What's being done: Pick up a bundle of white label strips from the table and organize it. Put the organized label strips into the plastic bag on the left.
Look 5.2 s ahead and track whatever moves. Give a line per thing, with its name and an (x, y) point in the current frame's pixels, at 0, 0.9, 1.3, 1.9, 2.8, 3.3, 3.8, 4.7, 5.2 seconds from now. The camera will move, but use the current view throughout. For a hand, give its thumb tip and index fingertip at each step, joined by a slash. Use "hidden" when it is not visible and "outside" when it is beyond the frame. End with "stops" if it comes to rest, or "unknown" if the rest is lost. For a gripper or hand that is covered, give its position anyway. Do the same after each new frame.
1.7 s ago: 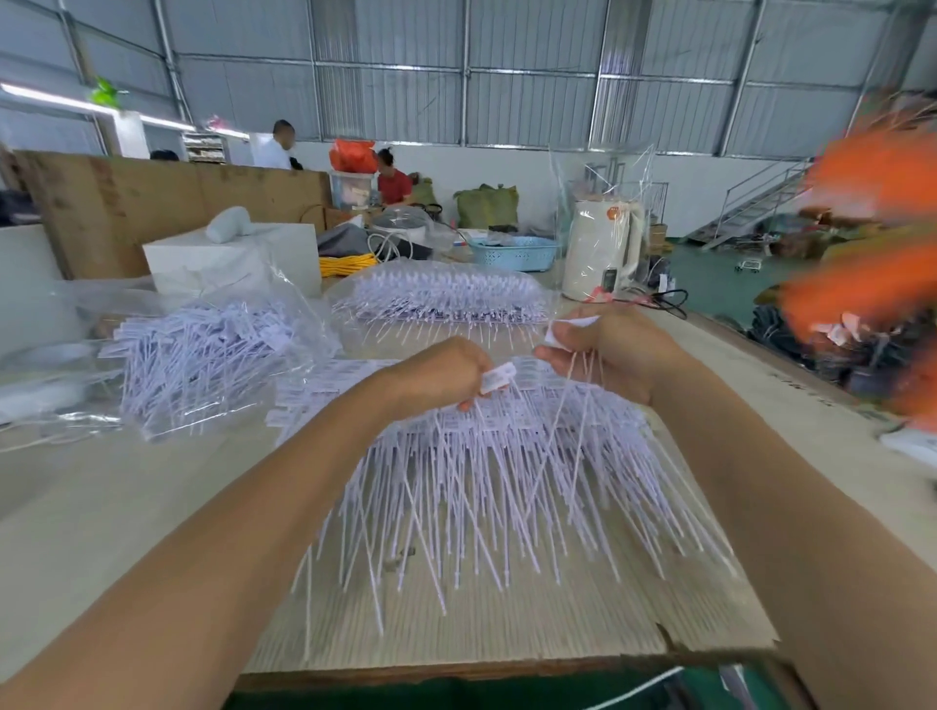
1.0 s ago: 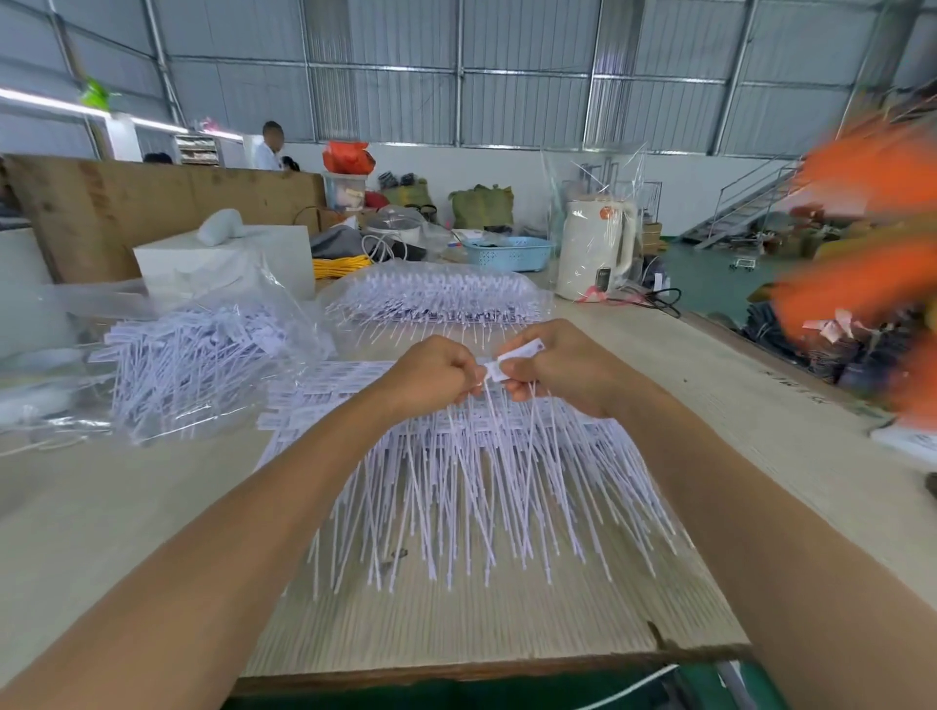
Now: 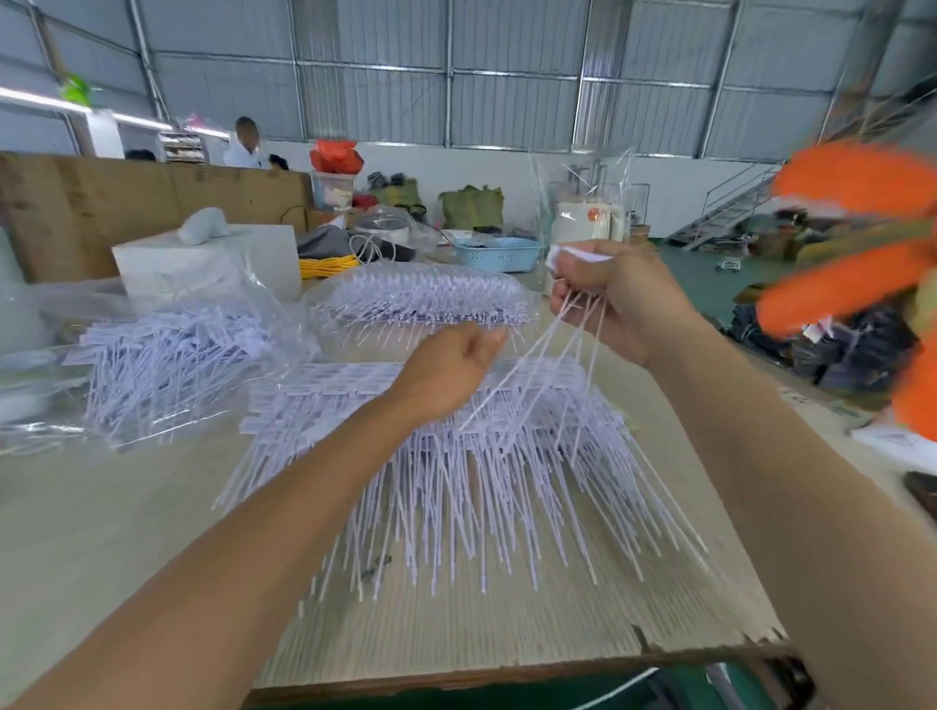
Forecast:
bundle of white label strips: (574, 285) (449, 282) (239, 339) (158, 343) hidden hidden hidden hidden hidden
bundle of white label strips: hidden (432, 450) hidden hidden (435, 458) (434, 401) (382, 410) (492, 357) (508, 372)
left hand: (501, 324)/(491, 351) (430, 319)/(455, 351) (204, 399)/(218, 418) (139, 375)/(145, 383) (442, 469)/(419, 459) (444, 421)/(418, 401) (354, 434)/(330, 422) (499, 335)/(494, 352) (510, 355)/(490, 377)
right hand: (553, 263)/(552, 255) (443, 307)/(441, 304) (233, 367)/(249, 348) (220, 411)/(219, 390) (479, 420)/(472, 414) (462, 407)/(462, 402) (431, 403)/(430, 398) (514, 359)/(514, 353) (529, 372)/(523, 369)

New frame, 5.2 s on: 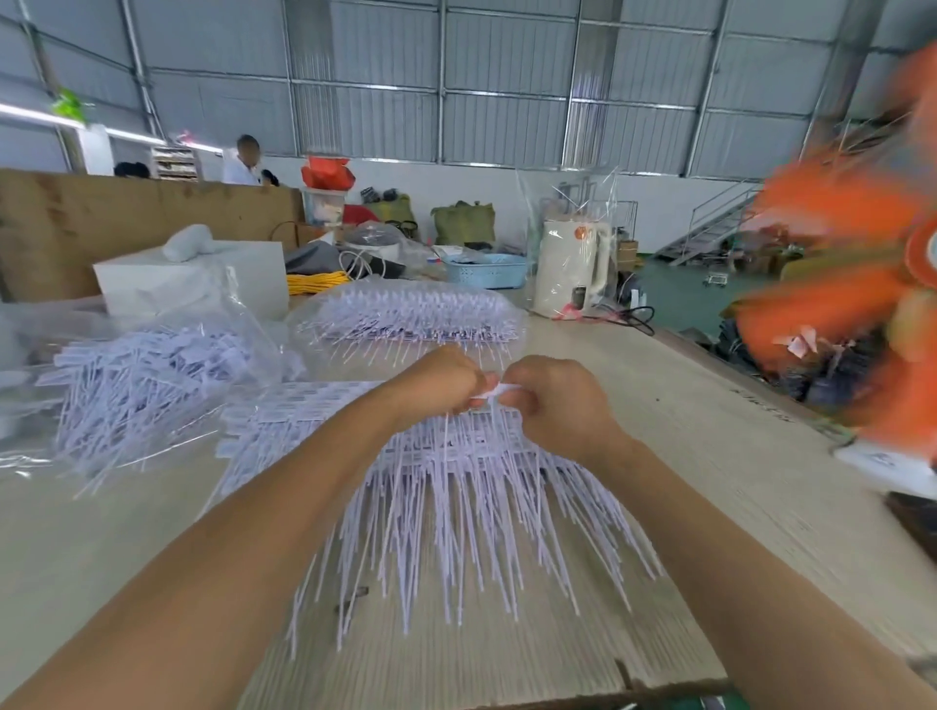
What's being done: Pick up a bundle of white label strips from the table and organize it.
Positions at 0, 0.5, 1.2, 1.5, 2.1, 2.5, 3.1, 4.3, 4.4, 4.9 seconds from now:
bundle of white label strips: (490, 394) (461, 385) (463, 349) (451, 362) (452, 377) (455, 393) (450, 382) (448, 384) (446, 384) (458, 390)
left hand: (494, 377)/(472, 399) (463, 369)/(460, 401) (475, 362)/(473, 309) (475, 385)/(455, 363) (464, 386)/(441, 397) (457, 388)/(437, 404) (445, 375)/(448, 391) (434, 381)/(441, 370) (435, 384)/(431, 393) (440, 387)/(431, 404)
right hand: (513, 394)/(507, 390) (583, 344)/(581, 360) (472, 334)/(475, 340) (464, 363)/(454, 367) (465, 375)/(467, 395) (464, 387)/(465, 407) (462, 377)/(462, 385) (460, 375)/(464, 379) (460, 374)/(464, 376) (456, 395)/(455, 401)

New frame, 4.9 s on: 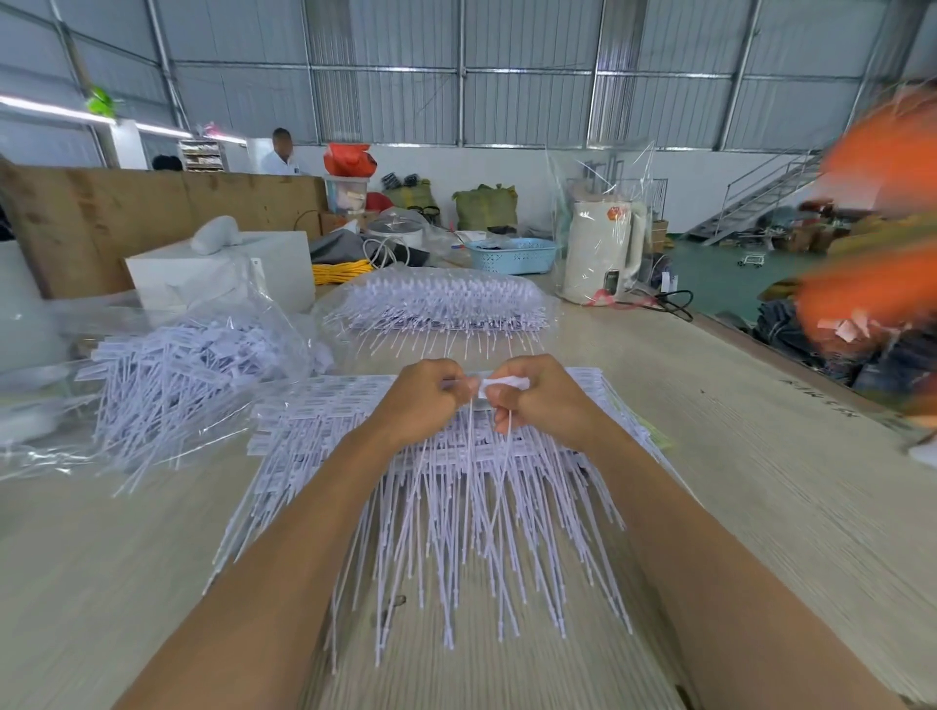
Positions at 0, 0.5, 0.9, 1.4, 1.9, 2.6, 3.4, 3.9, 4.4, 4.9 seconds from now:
bundle of white label strips: (492, 385) (471, 376) (539, 324) (484, 371) (479, 366) (470, 378) (475, 378) (475, 366) (582, 337) (480, 366)
left hand: (473, 381)/(464, 399) (461, 368)/(456, 388) (453, 377)/(472, 389) (471, 389)/(472, 339) (473, 380)/(457, 337) (465, 366)/(465, 371) (475, 363)/(471, 380) (455, 367)/(455, 365) (462, 335)/(470, 348) (449, 317)/(481, 360)
right hand: (491, 389)/(490, 397) (493, 371)/(487, 373) (528, 320)/(522, 324) (487, 362)/(488, 368) (482, 369)/(489, 370) (470, 383)/(470, 392) (482, 372)/(483, 383) (493, 338)/(493, 354) (560, 291)/(546, 294) (467, 352)/(464, 365)

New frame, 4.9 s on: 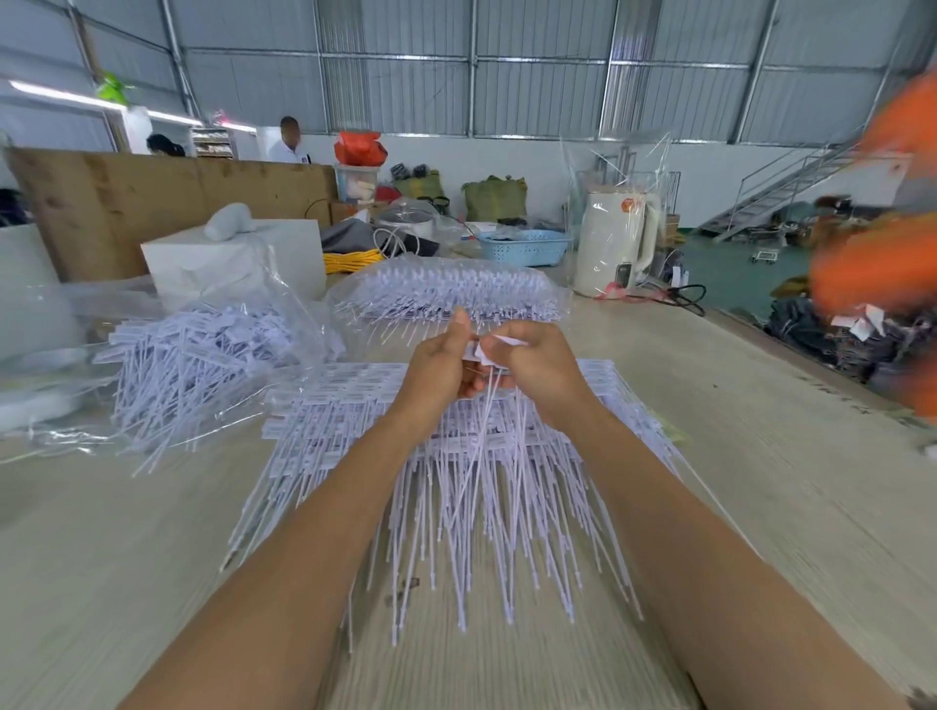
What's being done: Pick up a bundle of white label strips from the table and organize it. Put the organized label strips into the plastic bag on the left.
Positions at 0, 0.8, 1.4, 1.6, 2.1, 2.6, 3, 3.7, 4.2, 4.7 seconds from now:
bundle of white label strips: (493, 354) (528, 311) (506, 334) (463, 360) (176, 340) (211, 324) hidden hidden hidden hidden
left hand: (463, 305)/(494, 349) (530, 355)/(534, 364) (510, 369)/(503, 395) (450, 389)/(453, 401) (148, 379)/(165, 388) (211, 358)/(207, 347) (246, 311)/(234, 309) (532, 401)/(514, 363) (512, 388)/(500, 383) (515, 393)/(498, 372)
right hand: (481, 340)/(477, 353) (533, 276)/(519, 276) (506, 307)/(499, 315) (456, 334)/(464, 358) (172, 356)/(192, 295) (263, 384)/(251, 379) (337, 384)/(319, 382) (580, 382)/(572, 375) (601, 394)/(578, 372) (599, 382)/(589, 382)

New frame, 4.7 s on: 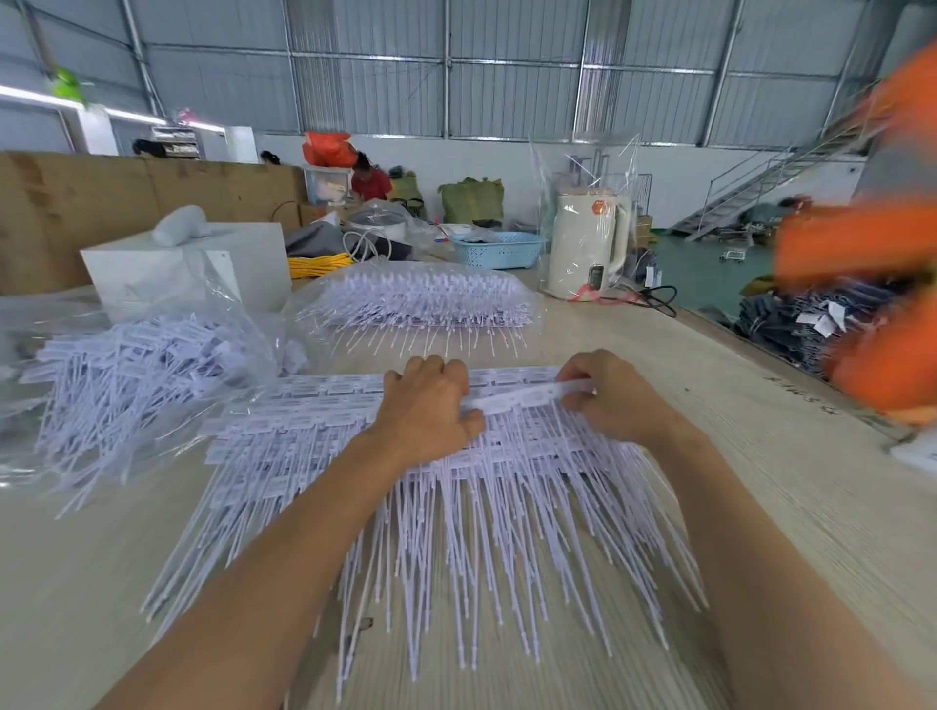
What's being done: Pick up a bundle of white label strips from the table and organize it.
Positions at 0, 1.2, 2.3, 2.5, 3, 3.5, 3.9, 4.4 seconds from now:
bundle of white label strips: (520, 397) (556, 388) (518, 394) (522, 395) (514, 380) (501, 397) (490, 396) (487, 398)
left hand: (482, 405)/(465, 384) (550, 368)/(532, 405) (545, 412)/(514, 350) (525, 403)/(497, 414) (509, 368)/(506, 390) (484, 403)/(506, 400) (473, 398)/(485, 374) (482, 390)/(472, 412)
right hand: (568, 392)/(558, 391) (564, 393)/(560, 401) (522, 385)/(516, 389) (524, 385)/(513, 378) (529, 367)/(529, 377) (538, 356)/(537, 361) (494, 383)/(495, 394) (500, 390)/(503, 413)

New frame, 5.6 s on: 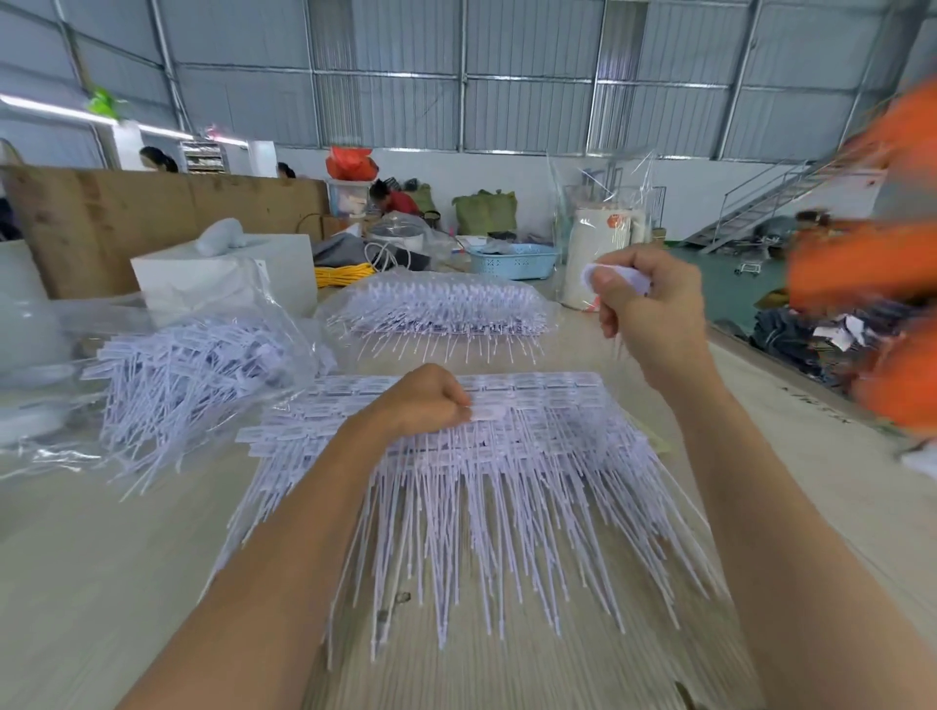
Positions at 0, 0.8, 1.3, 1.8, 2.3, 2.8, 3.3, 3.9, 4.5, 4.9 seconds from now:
bundle of white label strips: (612, 281) (479, 397) (531, 344) (521, 349) (452, 397) (457, 391) (525, 328) (523, 328) (547, 318) (418, 272)
left hand: (469, 412)/(472, 408) (471, 390)/(460, 417) (448, 375)/(443, 403) (446, 428)/(462, 413) (453, 415)/(454, 399) (440, 386)/(435, 414) (431, 388)/(429, 410) (434, 418)/(458, 398) (530, 362)/(542, 380) (416, 317)/(434, 329)
right hand: (594, 274)/(592, 278) (478, 390)/(479, 385) (512, 347)/(508, 344) (503, 347)/(499, 347) (444, 394)/(452, 395) (454, 385)/(452, 383) (492, 317)/(486, 319) (499, 328)/(501, 320) (537, 292)/(540, 291) (426, 270)/(423, 258)

